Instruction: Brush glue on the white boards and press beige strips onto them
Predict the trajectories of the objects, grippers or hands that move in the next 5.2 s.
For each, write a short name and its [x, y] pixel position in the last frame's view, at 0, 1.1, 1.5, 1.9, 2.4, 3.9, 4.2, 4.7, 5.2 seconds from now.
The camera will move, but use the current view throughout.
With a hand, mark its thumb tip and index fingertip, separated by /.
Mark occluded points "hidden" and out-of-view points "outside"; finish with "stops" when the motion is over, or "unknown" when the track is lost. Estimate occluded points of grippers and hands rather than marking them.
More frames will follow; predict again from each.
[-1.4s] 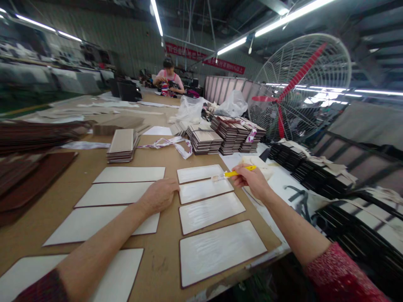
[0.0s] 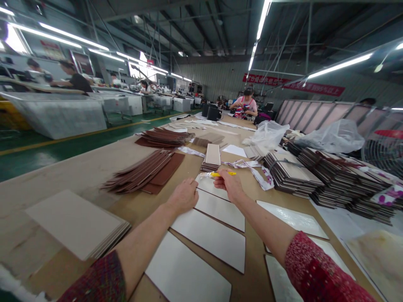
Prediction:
yellow-handled glue brush: [219, 174] [240, 184] [254, 190] [234, 177] [211, 179] [258, 188] [226, 178] [237, 186] [243, 184]
left hand: [195, 191]/[198, 188] [195, 190]/[197, 188] [196, 190]/[197, 188] [192, 190]/[195, 190] [191, 189]/[193, 190] [191, 190]/[194, 191] [191, 190]/[194, 190] [192, 190]/[194, 191] [192, 191]/[191, 193]
right hand: [219, 172]/[218, 173] [240, 182]/[241, 183] [255, 187]/[257, 188] [238, 174]/[237, 176] [211, 176]/[211, 177] [257, 185]/[257, 186] [228, 174]/[227, 176] [238, 183]/[238, 184] [245, 180]/[244, 182]

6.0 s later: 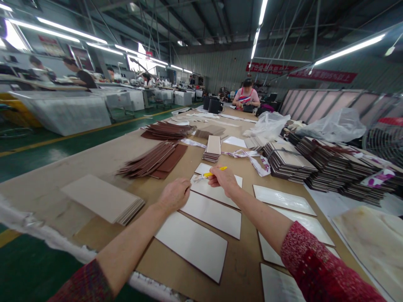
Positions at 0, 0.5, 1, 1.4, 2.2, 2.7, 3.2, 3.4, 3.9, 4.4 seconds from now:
yellow-handled glue brush: [210, 174] [224, 179] [249, 188] [251, 182] [212, 182] [239, 191] [259, 192] [253, 187] [209, 179] [212, 178]
left hand: [189, 188]/[192, 187] [190, 187]/[191, 189] [189, 188]/[191, 188] [188, 188]/[190, 189] [180, 188]/[185, 186] stops
right hand: [211, 171]/[210, 173] [224, 176]/[224, 178] [249, 183]/[249, 187] [252, 178]/[252, 180] [213, 178]/[212, 180] [240, 186]/[239, 190] [258, 187]/[259, 190] [253, 183]/[254, 186] [210, 175]/[209, 177] [212, 173]/[212, 175]

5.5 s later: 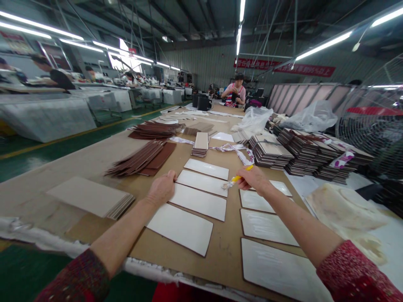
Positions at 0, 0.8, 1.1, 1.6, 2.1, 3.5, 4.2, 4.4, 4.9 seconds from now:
yellow-handled glue brush: [237, 178] [191, 181] [187, 184] [203, 187] [231, 197] [185, 191] [203, 194] [217, 197] [237, 200]
left hand: [170, 182]/[175, 179] [166, 206]/[174, 203] [166, 207]/[175, 204] [166, 207]/[174, 204] [166, 208]/[174, 204] [155, 204]/[161, 201] stops
right hand: [236, 174]/[237, 176] [193, 178]/[193, 179] [189, 181]/[187, 182] [203, 185]/[203, 187] [231, 194]/[232, 196] [185, 187]/[185, 188] [204, 192]/[204, 192] [218, 196]/[218, 197] [237, 197]/[237, 199]

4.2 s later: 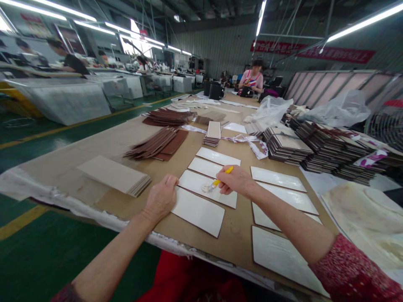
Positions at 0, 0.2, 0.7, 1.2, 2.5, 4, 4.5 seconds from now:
yellow-handled glue brush: [217, 181] [231, 186] [252, 190] [224, 180] [195, 196] [178, 197] [176, 202]
left hand: [171, 188]/[177, 185] [171, 188]/[177, 186] [172, 188]/[177, 186] [163, 189]/[170, 184] [156, 215]/[161, 213] [151, 216]/[152, 206] [151, 218]/[151, 205]
right hand: [218, 180]/[218, 180] [232, 184]/[231, 185] [252, 187]/[251, 189] [225, 177]/[223, 179] [194, 189]/[194, 197] [180, 200]/[179, 198] [178, 203]/[174, 205]

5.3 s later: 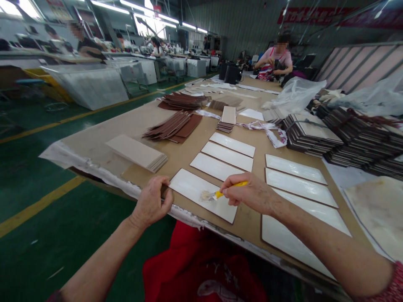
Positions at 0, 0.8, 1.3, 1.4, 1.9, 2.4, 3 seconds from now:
yellow-handled glue brush: [222, 193] [256, 197] [196, 177] [192, 172] [190, 170] [203, 173] [244, 194]
right hand: [226, 193]/[222, 196] [261, 199]/[257, 206] [200, 177]/[196, 180] [196, 172]/[192, 175] [194, 170]/[189, 172] [209, 172]/[204, 174] [245, 193]/[243, 196]

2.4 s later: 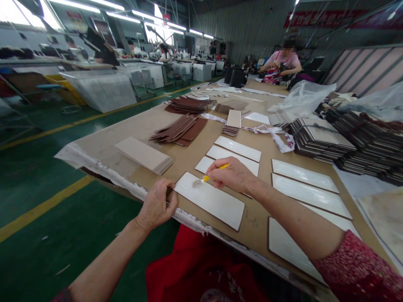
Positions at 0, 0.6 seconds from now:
yellow-handled glue brush: [208, 177] [250, 201]
right hand: [215, 176]/[209, 178] [251, 199]/[249, 203]

